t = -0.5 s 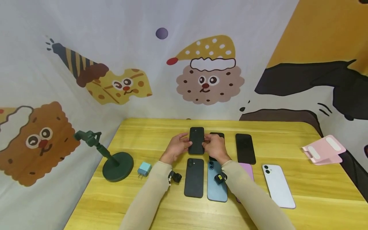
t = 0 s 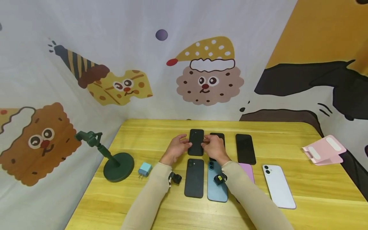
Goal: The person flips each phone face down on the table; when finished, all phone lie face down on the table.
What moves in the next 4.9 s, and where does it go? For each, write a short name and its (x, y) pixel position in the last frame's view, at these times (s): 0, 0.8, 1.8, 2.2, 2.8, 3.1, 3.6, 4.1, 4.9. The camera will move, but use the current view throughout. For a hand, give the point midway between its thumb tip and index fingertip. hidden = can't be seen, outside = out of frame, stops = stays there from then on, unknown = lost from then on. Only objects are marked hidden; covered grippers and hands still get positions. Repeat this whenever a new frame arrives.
left hand: (190, 139) (204, 140) (212, 141) (211, 138) (218, 138) (222, 141) (220, 139) (216, 137) (213, 136)
right hand: (204, 140) (217, 134) (225, 139) (224, 139) (221, 137) (221, 137) (224, 136) stops

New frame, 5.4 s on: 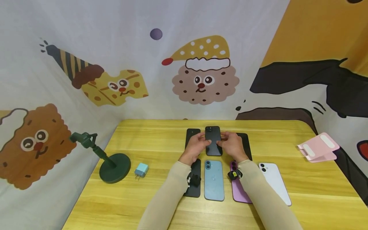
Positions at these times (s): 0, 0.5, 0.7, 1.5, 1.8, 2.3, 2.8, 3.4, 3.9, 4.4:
black smartphone: (243, 147) (243, 147) (243, 147) (243, 147) (243, 147) (242, 148) (240, 144) (238, 144) (239, 143) (240, 138)
left hand: (209, 137) (208, 137) (208, 137) (227, 140) (235, 143) (238, 144) (236, 139) (239, 143) (238, 144) (235, 140)
right hand: (220, 138) (221, 139) (221, 139) (236, 133) (244, 133) (249, 139) (245, 139) (238, 137) (242, 137) (244, 132)

